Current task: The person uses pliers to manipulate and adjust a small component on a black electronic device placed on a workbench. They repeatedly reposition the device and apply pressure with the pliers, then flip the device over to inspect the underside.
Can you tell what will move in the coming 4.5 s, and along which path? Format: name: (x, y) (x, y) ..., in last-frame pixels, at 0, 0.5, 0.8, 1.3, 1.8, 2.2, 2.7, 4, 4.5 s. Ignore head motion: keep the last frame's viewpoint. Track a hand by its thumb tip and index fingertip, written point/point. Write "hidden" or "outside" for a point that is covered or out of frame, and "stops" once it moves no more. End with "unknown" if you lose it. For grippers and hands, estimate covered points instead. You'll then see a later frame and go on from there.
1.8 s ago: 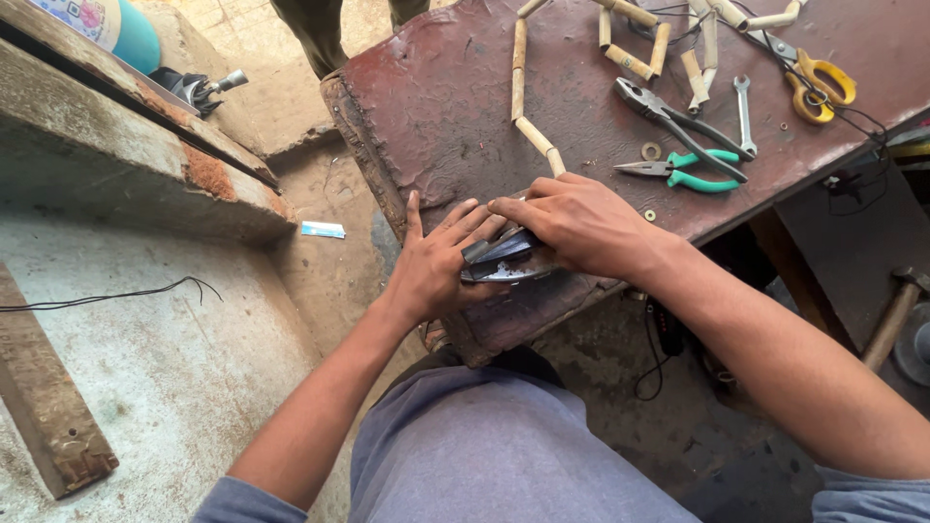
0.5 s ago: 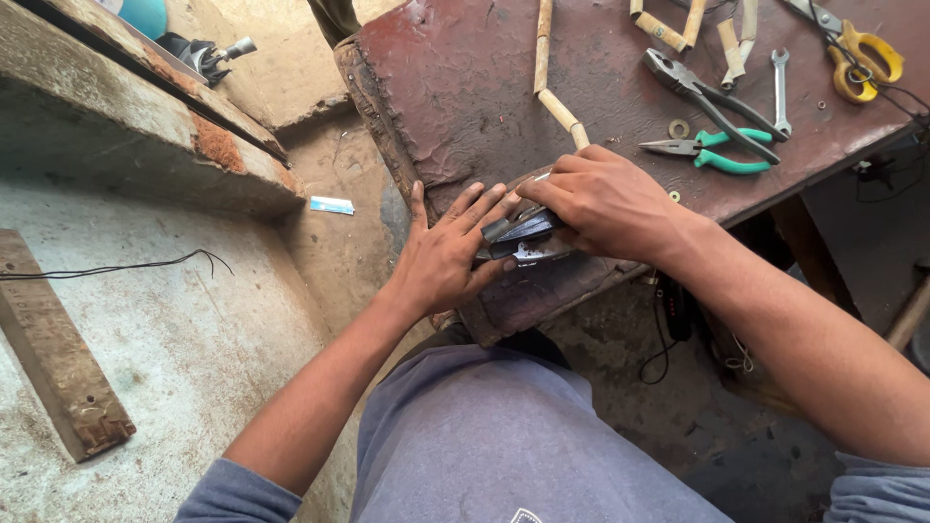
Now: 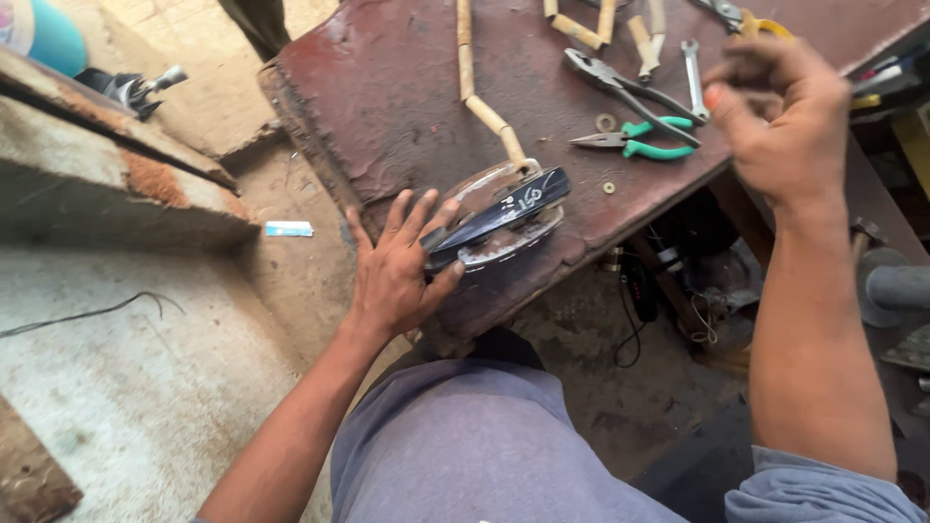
green-handled needle-nose pliers: (631, 139) (626, 143) (656, 117) (677, 234) (537, 303) (523, 273) (522, 268) (523, 292) (615, 164)
right hand: (707, 97)/(713, 61) (650, 173)/(631, 126) (663, 119)/(659, 105) (667, 259)/(674, 227) (549, 315)/(530, 324) (557, 307)/(528, 295) (559, 302)/(519, 290) (565, 348)/(526, 318) (608, 194)/(634, 175)

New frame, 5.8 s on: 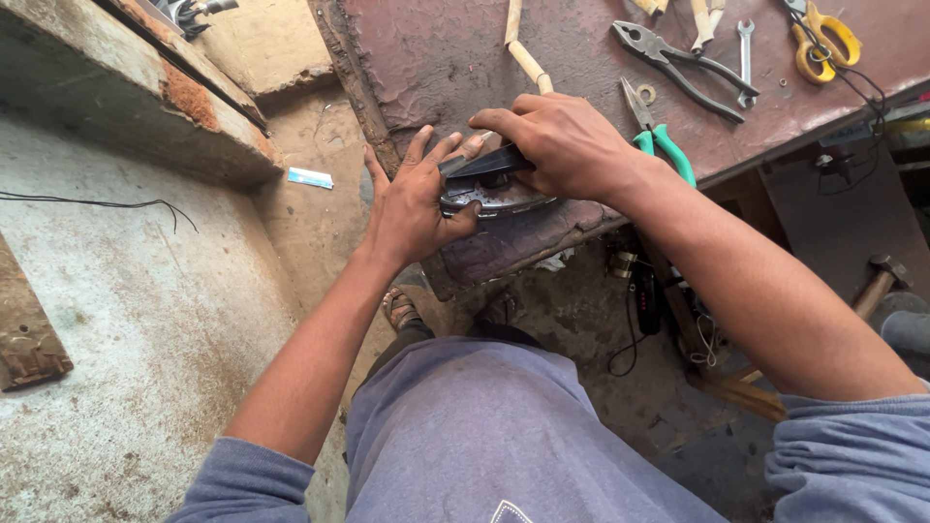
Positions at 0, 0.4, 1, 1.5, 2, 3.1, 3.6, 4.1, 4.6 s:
right hand: (517, 177)/(473, 114) (521, 173)/(477, 106) (513, 169)/(483, 125) (518, 172)/(476, 117) (518, 172)/(481, 101) (542, 205)/(548, 191) (515, 177)/(526, 191) (515, 177)/(519, 177) (516, 175)/(528, 187)

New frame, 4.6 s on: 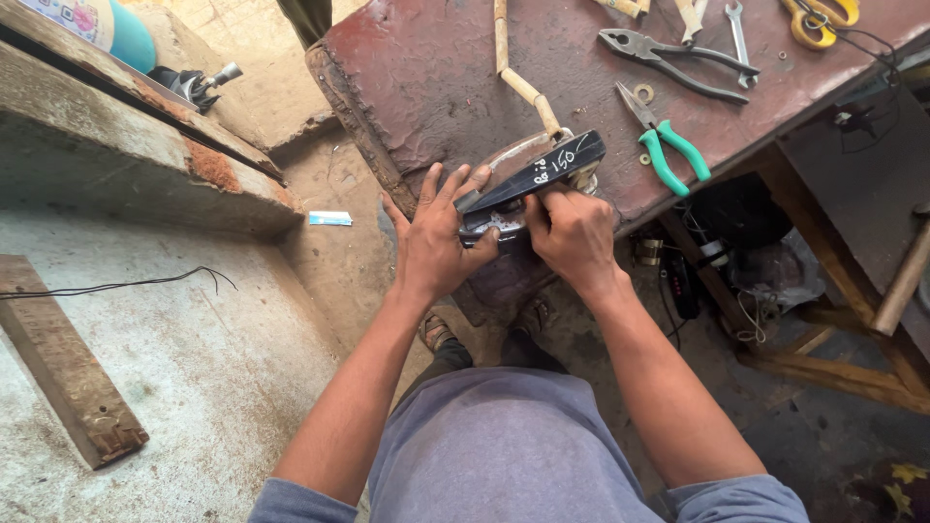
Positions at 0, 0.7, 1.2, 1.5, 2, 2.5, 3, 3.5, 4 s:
right hand: (527, 197)/(541, 206) (526, 197)/(545, 212) (526, 196)/(545, 210) (526, 195)/(542, 206) (525, 205)/(533, 210) (518, 220)/(521, 197) (509, 226)/(522, 195) (514, 230)/(532, 187) (537, 196)/(511, 129)

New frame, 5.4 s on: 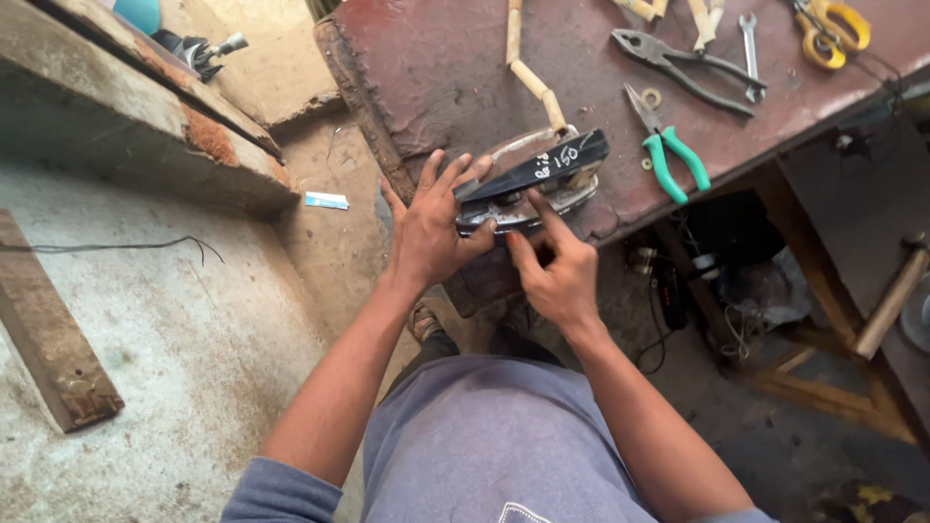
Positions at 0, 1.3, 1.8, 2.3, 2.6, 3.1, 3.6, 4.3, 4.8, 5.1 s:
green-handled needle-nose pliers: (660, 137) (660, 137) (660, 137) (660, 134) (672, 137) (641, 288) (566, 244) (581, 233) (572, 241) (575, 239)
right hand: (513, 238)/(531, 193) (521, 189)/(536, 207) (524, 192)/(542, 214) (647, 173)/(678, 157) (686, 175)/(698, 166) (672, 332)/(658, 332) (601, 296)/(563, 292) (617, 273)/(597, 273) (587, 286)/(581, 281) (603, 288)/(571, 280)

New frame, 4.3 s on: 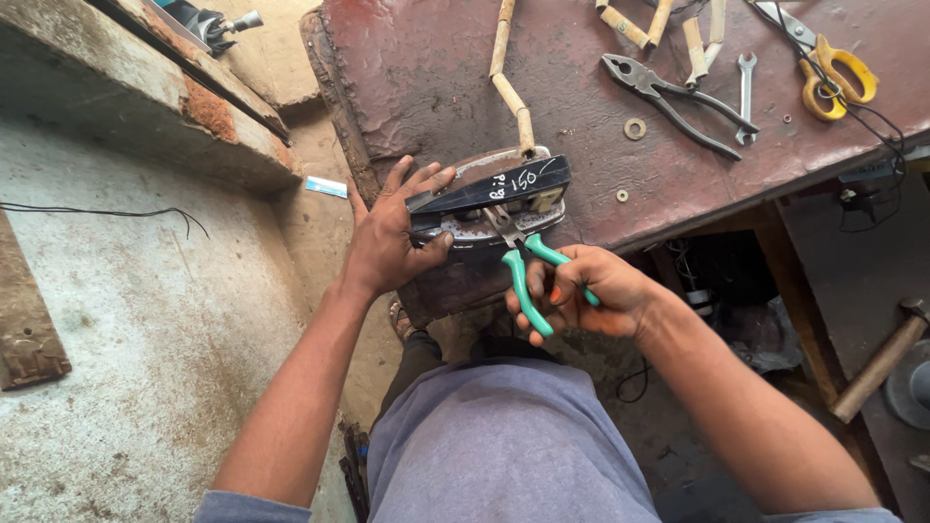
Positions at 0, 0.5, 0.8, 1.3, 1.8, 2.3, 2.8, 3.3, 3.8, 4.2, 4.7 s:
green-handled needle-nose pliers: (522, 248) (506, 255) (512, 253) (516, 239) (499, 251) (515, 244) (509, 251) (521, 248) (523, 245) (501, 255) (523, 247)
right hand: (560, 294)/(541, 292) (525, 303)/(520, 297) (543, 307)/(512, 294) (553, 276)/(537, 275) (514, 301)/(517, 291) (555, 289)/(523, 284) (534, 300)/(528, 287) (553, 295)/(533, 288) (558, 283)/(551, 274) (513, 310)/(511, 293) (564, 293)/(544, 285)

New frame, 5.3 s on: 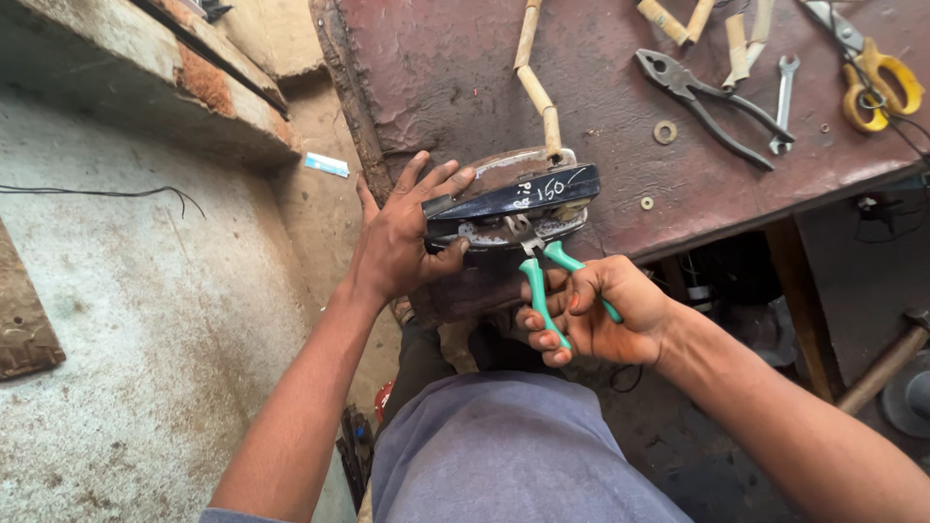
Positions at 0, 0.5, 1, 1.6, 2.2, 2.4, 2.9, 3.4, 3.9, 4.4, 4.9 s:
green-handled needle-nose pliers: (539, 256) (525, 269) (535, 264) (550, 331) (544, 260) (547, 258) (550, 266) (540, 268) (534, 272) (534, 270) (524, 270)
left hand: (464, 250)/(470, 174) (465, 252)/(472, 177) (467, 251)/(472, 179) (470, 264)/(470, 182) stops
right hand: (577, 303)/(531, 295) (551, 325)/(505, 300) (567, 328)/(527, 296) (589, 392)/(545, 355) (581, 305)/(557, 293) (576, 299)/(547, 287) (569, 287)/(544, 288) (555, 272)/(524, 289) (548, 279)/(510, 295) (542, 285)/(517, 297) (550, 319)/(508, 293)

